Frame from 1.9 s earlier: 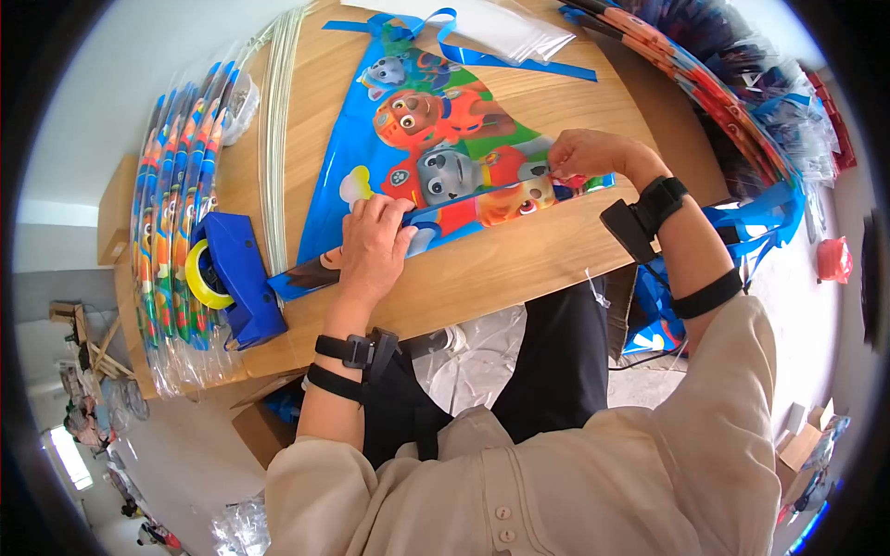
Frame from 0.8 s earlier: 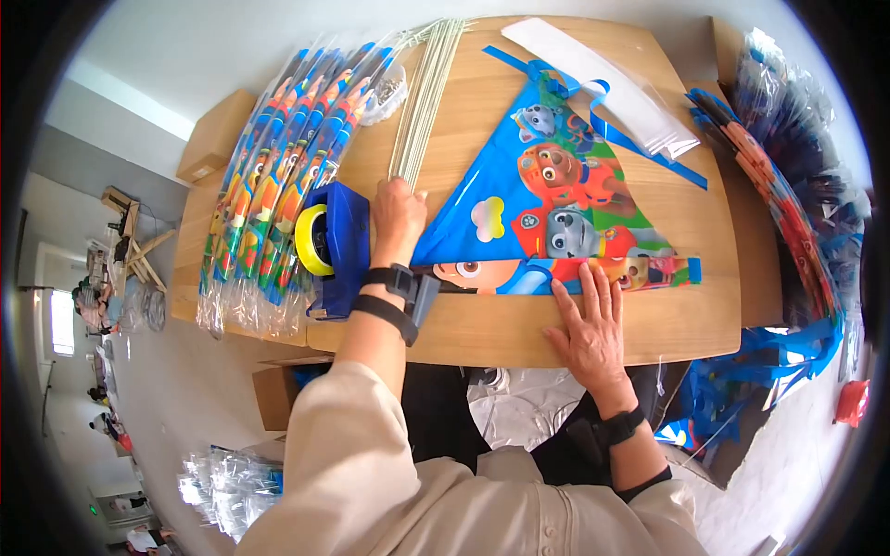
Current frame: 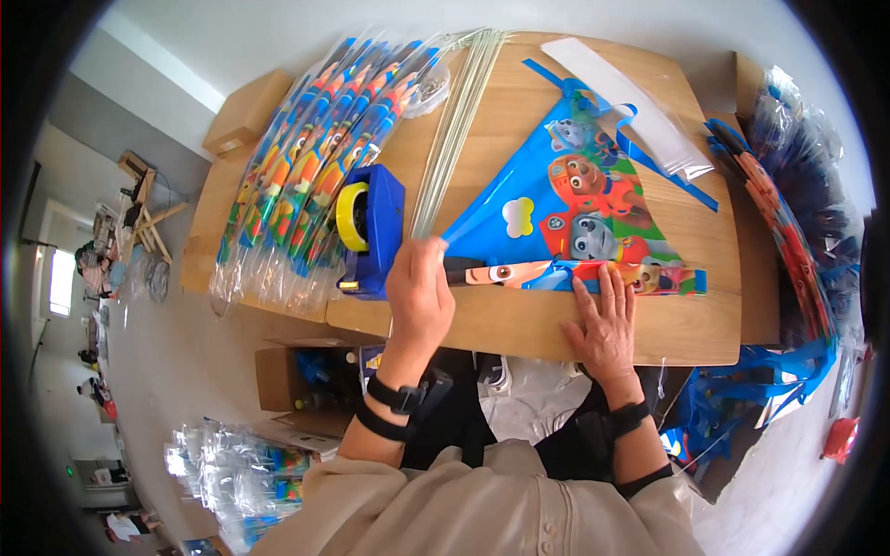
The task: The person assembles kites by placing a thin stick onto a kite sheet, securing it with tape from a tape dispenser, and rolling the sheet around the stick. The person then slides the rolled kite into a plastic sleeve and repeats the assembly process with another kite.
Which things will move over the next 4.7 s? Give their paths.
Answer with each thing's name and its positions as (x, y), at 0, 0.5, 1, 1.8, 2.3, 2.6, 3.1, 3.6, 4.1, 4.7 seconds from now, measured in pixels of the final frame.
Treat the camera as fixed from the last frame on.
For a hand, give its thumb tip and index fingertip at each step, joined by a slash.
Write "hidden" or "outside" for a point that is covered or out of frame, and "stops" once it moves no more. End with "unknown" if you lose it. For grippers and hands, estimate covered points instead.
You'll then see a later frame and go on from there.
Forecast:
thin pale stick: (448, 174) (505, 176) (538, 216) (582, 275) (555, 272) (561, 272) (561, 271) (561, 271) (561, 271) (571, 269)
left hand: (439, 255)/(440, 243) (369, 293)/(370, 285) (420, 230)/(429, 225) (451, 267)/(457, 265) (444, 267)/(452, 264) (382, 223)/(384, 214) (364, 178)/(363, 170) (360, 203)/(352, 205) (524, 254)/(512, 238) (565, 272)/(559, 261)
right hand: (568, 324)/(579, 280) (567, 323)/(576, 279) (569, 323)/(576, 280) (580, 325)/(612, 280) (580, 316)/(597, 277) stops

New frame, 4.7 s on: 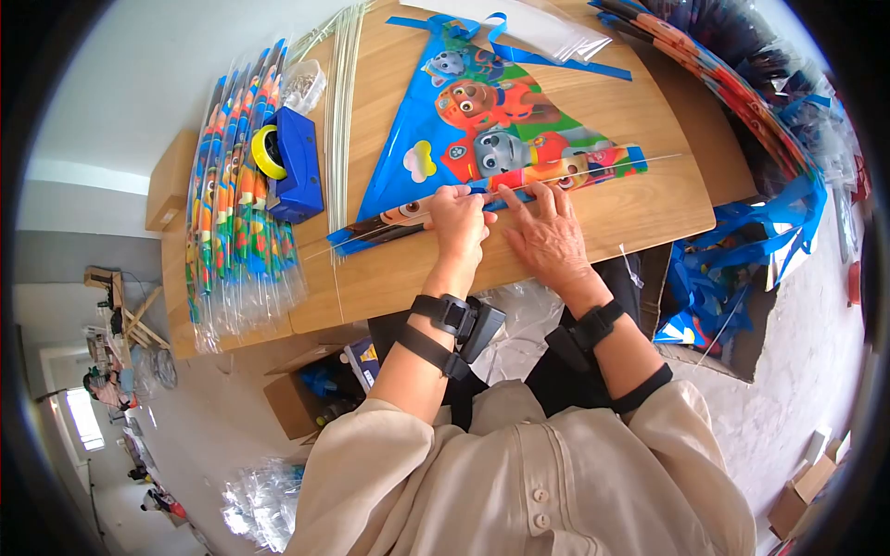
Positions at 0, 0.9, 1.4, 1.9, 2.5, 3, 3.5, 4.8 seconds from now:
blue cartoon-print kite sheet: (473, 136) (477, 148) (488, 180) (511, 192) (500, 198) (536, 201) (520, 191) (530, 193)
thin pale stick: (501, 192) (501, 242) stops
left hand: (478, 195)/(470, 187) (387, 199)/(377, 196) (391, 231)/(393, 207) (405, 253)/(425, 226) (362, 268)/(366, 254) (618, 109)/(645, 108) (513, 133)/(529, 125) (540, 190)/(534, 192)
right hand: (511, 231)/(511, 187) (509, 225)/(508, 218) (517, 242)/(513, 237) (533, 238)/(530, 231) (543, 234)/(554, 182) (549, 233)/(558, 184) (551, 229)/(559, 183) (561, 221)/(580, 173)

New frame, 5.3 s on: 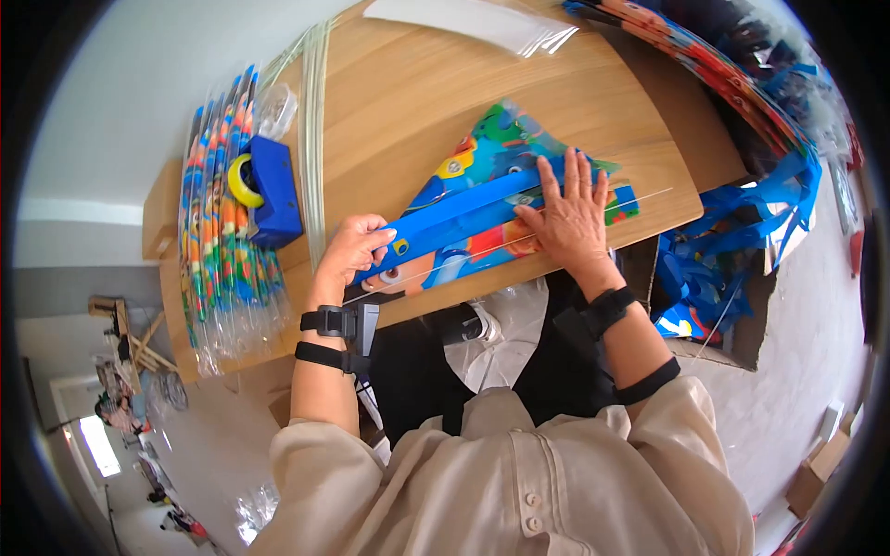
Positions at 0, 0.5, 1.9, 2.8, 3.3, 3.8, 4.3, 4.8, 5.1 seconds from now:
blue cartoon-print kite sheet: (480, 211) (461, 216) (476, 213) (473, 199) (462, 195) (448, 200) (431, 194) (325, 197) (258, 203)
thin pale stick: (487, 252) (487, 252) (487, 252) (485, 220) (476, 214) (462, 211) (450, 196) hidden hidden
left hand: (397, 234)/(396, 238) (396, 248)/(389, 249) (422, 219)/(409, 241) (413, 237)/(407, 229) (403, 253)/(396, 233) (403, 218)/(380, 228) (385, 193)/(374, 215) (197, 309)/(184, 314) (294, 293)/(271, 279)
right hand: (521, 206)/(546, 158) (457, 260)/(444, 213) (508, 250)/(525, 187) (528, 179)/(544, 171) (545, 184)/(545, 159) (513, 150)/(491, 133) (517, 175)/(512, 165) (548, 82)/(496, 86) (326, 265)/(317, 245)

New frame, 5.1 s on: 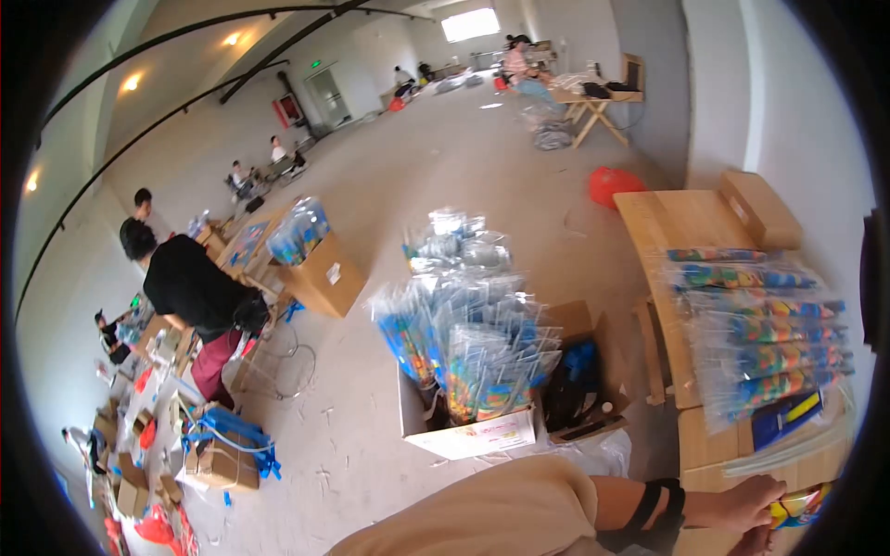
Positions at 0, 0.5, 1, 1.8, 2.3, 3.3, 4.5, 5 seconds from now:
blue cartoon-print kite sheet: hidden (769, 503) (733, 508) (725, 508) (729, 505) (737, 498) (725, 504) (718, 504)
thin pale stick: hidden hidden hidden hidden hidden (732, 498) (722, 503) (713, 501)
left hand: (761, 517)/(773, 497) (729, 510)/(734, 496) (687, 503)/(690, 495) (688, 501)/(693, 493) unknown
right hand: (756, 527)/(765, 513) (737, 523)/(744, 513) (767, 518)/(775, 513) (768, 507)/(773, 502) unknown

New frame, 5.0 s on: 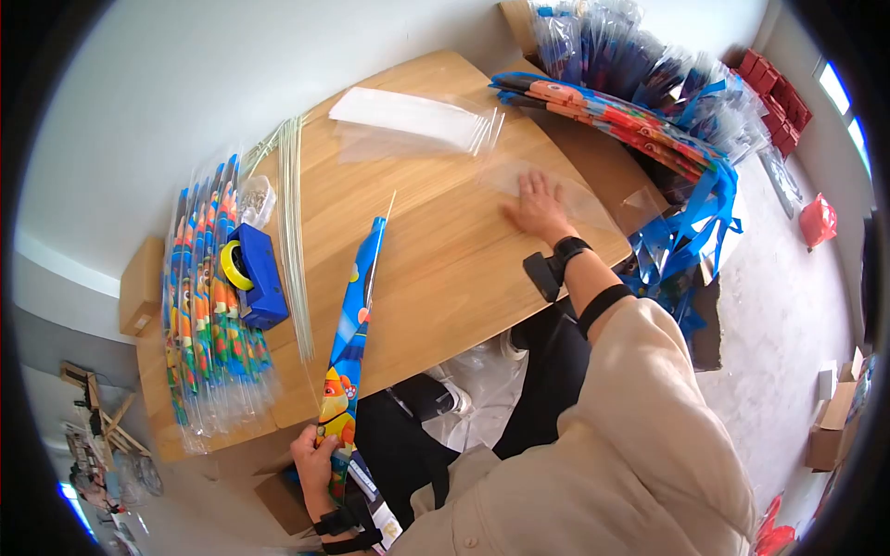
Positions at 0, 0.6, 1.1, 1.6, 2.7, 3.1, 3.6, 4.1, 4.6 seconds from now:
blue cartoon-print kite sheet: (346, 354) (329, 429) (323, 441) (315, 431) (338, 423) (379, 426) (367, 438) (333, 404) (355, 402)
thin pale stick: (349, 354) (329, 429) (323, 441) (315, 431) (363, 428) (379, 426) (367, 438) (361, 420) (355, 402)
clear plastic sleeve: (570, 202) (510, 252) (493, 267) (492, 268) (516, 283) (516, 307) (510, 292) (365, 166) (363, 205)
left hand: (333, 439)/(330, 440) (289, 511)/(288, 505) (278, 520)/(278, 516) (265, 508)/(266, 503) (289, 488)/(286, 483) (331, 495)/(329, 491) (320, 513)/(320, 506) (329, 503)/(328, 489) (362, 480)/(361, 472)
right hand: (505, 205)/(529, 172) (449, 291)/(460, 266) (435, 343)/(426, 305) (418, 318)/(426, 297) (420, 332)/(422, 324) (412, 380)/(416, 371) (560, 269)/(530, 303) (408, 5)/outside (377, 254)/(379, 262)

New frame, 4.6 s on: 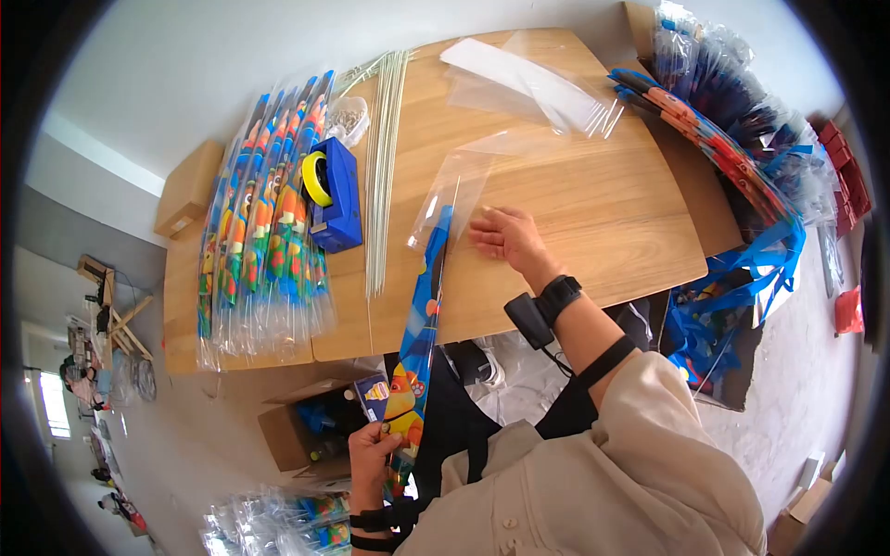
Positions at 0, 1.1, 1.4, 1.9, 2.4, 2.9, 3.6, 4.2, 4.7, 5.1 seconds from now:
blue cartoon-print kite sheet: (416, 350) (411, 307) (457, 278) (438, 272) (458, 231) (453, 233) (454, 183) (438, 228) stops
thin pale stick: (416, 350) (446, 302) (457, 284) (458, 256) (458, 234) (456, 242) (456, 189) (442, 228) stops
clear plastic sleeve: (480, 150) (407, 173) (449, 190) (427, 222) (449, 192) (450, 214) (457, 195) (442, 210) (449, 223) (449, 223)
left hand: (400, 435)/(402, 426) (406, 377)/(408, 369) (446, 319)/(447, 322) (451, 337)/(454, 336) (465, 289)/(471, 292) (491, 389)/(496, 385) (455, 298)/(441, 280) (458, 285)/(428, 243) (459, 287)/(430, 241) (478, 350)/(468, 299)
right hand: (485, 202)/(479, 212) (432, 286)/(436, 298) (459, 239)/(468, 248) (467, 290)/(473, 295) (490, 273)/(492, 283) (483, 281)/(486, 291) (512, 277)/(516, 276) (465, 308)/(466, 306) (563, 366)/(567, 359) (531, 318)/(510, 293)

